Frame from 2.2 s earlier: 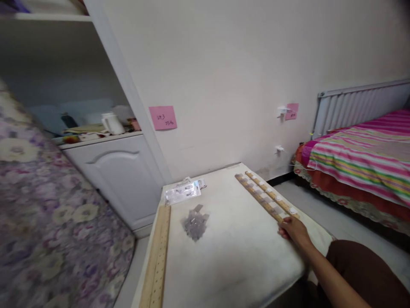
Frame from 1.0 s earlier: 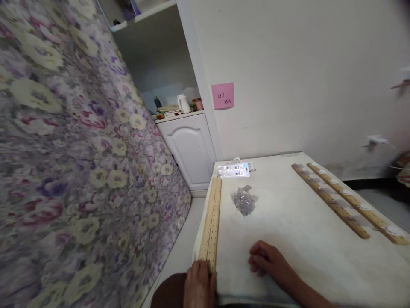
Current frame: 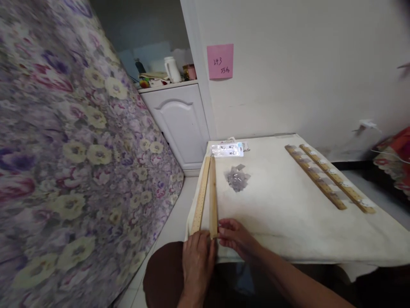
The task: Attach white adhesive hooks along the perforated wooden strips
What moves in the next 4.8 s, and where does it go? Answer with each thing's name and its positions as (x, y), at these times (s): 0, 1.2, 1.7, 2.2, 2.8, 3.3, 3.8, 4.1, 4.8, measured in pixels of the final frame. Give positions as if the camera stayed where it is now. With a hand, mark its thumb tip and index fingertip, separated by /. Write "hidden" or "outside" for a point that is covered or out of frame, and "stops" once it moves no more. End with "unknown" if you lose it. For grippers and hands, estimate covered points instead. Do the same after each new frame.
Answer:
perforated wooden strip: (213, 197) (283, 236) (280, 214) (276, 209) (274, 210) (274, 213) (269, 214) stops
left hand: (212, 241)/(211, 234) (215, 236)/(215, 224) (219, 210)/(215, 194) (221, 217)/(214, 204) (220, 225)/(215, 212) (220, 227)/(216, 215) (218, 229)/(215, 216) (217, 229)/(213, 217) (215, 222)/(214, 213)
right hand: (220, 229)/(221, 224) (336, 260)/(324, 263) (329, 232)/(321, 224) (325, 215)/(314, 203) (325, 212)/(317, 201) (326, 216)/(319, 205) (299, 197)/(296, 196) (244, 185)/(249, 184) (251, 185)/(250, 183)

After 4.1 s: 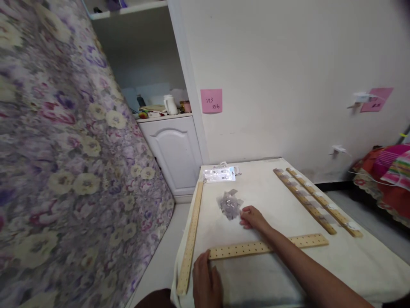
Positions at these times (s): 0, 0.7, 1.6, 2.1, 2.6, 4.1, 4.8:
translucent adhesive hook: hidden (238, 212) (209, 249) (211, 249) (210, 250) (209, 238) (209, 238)
left hand: (212, 268)/(208, 252) (210, 259)/(210, 247) (211, 271)/(212, 257) (212, 278)/(215, 258) (211, 281)/(215, 258) (211, 273)/(210, 261) (213, 269)/(213, 260)
right hand: (240, 213)/(244, 211) (246, 213)/(245, 210) (215, 243)/(210, 242) (215, 243)/(210, 242) (215, 242)/(210, 242) (257, 254)/(252, 240) (261, 254)/(256, 247)

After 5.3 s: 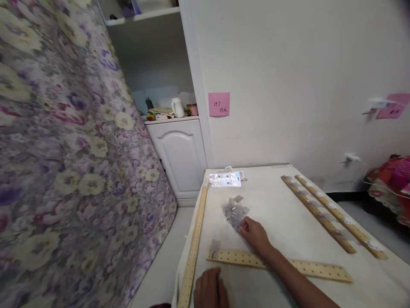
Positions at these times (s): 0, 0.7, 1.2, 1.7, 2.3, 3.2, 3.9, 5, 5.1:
translucent adhesive hook: hidden hidden (262, 222) (247, 240) (233, 254) (231, 267) (230, 256) stops
left hand: (218, 280)/(221, 272) (219, 280)/(221, 273) (220, 281)/(221, 273) (228, 284)/(232, 281) (229, 284)/(234, 278) (231, 275)/(235, 293) (232, 281)/(235, 265) (230, 284)/(233, 262) (230, 284)/(233, 262)
right hand: (241, 230)/(242, 229) (259, 226)/(256, 228) (270, 225)/(268, 226) (255, 239)/(255, 239) (241, 253)/(243, 254) (237, 263)/(234, 257) (236, 246)/(235, 247) stops

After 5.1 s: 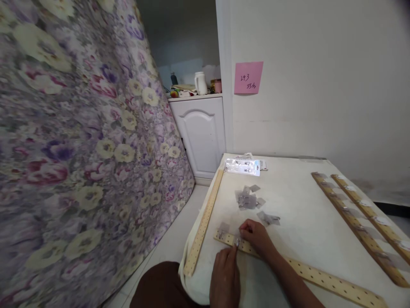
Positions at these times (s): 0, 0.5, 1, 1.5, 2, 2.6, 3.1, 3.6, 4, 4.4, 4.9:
translucent adhesive hook: hidden hidden hidden hidden hidden hidden (265, 218) (265, 218) (265, 217) (270, 220) (260, 247)
left hand: (233, 265)/(238, 247) (233, 265)/(238, 247) (233, 265)/(239, 247) (233, 263)/(239, 247) (234, 263)/(239, 247) (233, 264)/(239, 248) (233, 265)/(239, 259) (233, 264)/(239, 258) (232, 262)/(238, 257) (233, 259)/(237, 254) (247, 276)/(253, 270)
right hand: (243, 233)/(242, 233) (244, 232)/(242, 234) (244, 232)/(242, 233) (242, 232)/(242, 233) (240, 239)/(242, 232) (240, 236)/(242, 227) (282, 269)/(275, 254) (275, 264)/(270, 252) (270, 224)/(270, 223) (276, 225)/(275, 227) (266, 240)/(262, 238)

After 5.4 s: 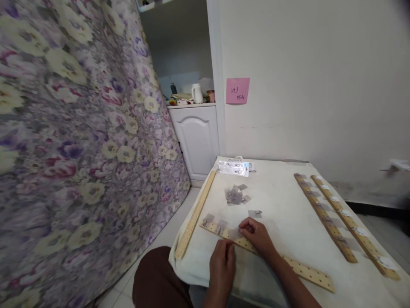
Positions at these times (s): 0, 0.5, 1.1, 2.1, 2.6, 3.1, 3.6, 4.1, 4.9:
right hand: (241, 230)/(241, 229) (241, 240)/(239, 238) (237, 237)/(236, 234) (241, 230)/(242, 229) stops

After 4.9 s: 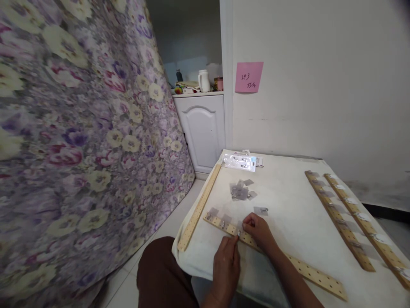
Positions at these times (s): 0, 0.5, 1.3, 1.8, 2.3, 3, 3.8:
translucent adhesive hook: (261, 210) (261, 210) (261, 210) (261, 210) (261, 210) (261, 210) (261, 242)
left hand: (236, 247)/(241, 237) (235, 239)/(239, 239) (236, 238)/(240, 240) (236, 238)/(241, 239) (235, 238)/(240, 239) (233, 239)/(236, 239) (253, 247)/(259, 250)
right hand: (245, 226)/(245, 226) (245, 226)/(245, 226) (242, 226)/(245, 226) (240, 230)/(244, 224) (241, 226)/(243, 222) (269, 212)/(266, 210) (263, 240)/(264, 242)

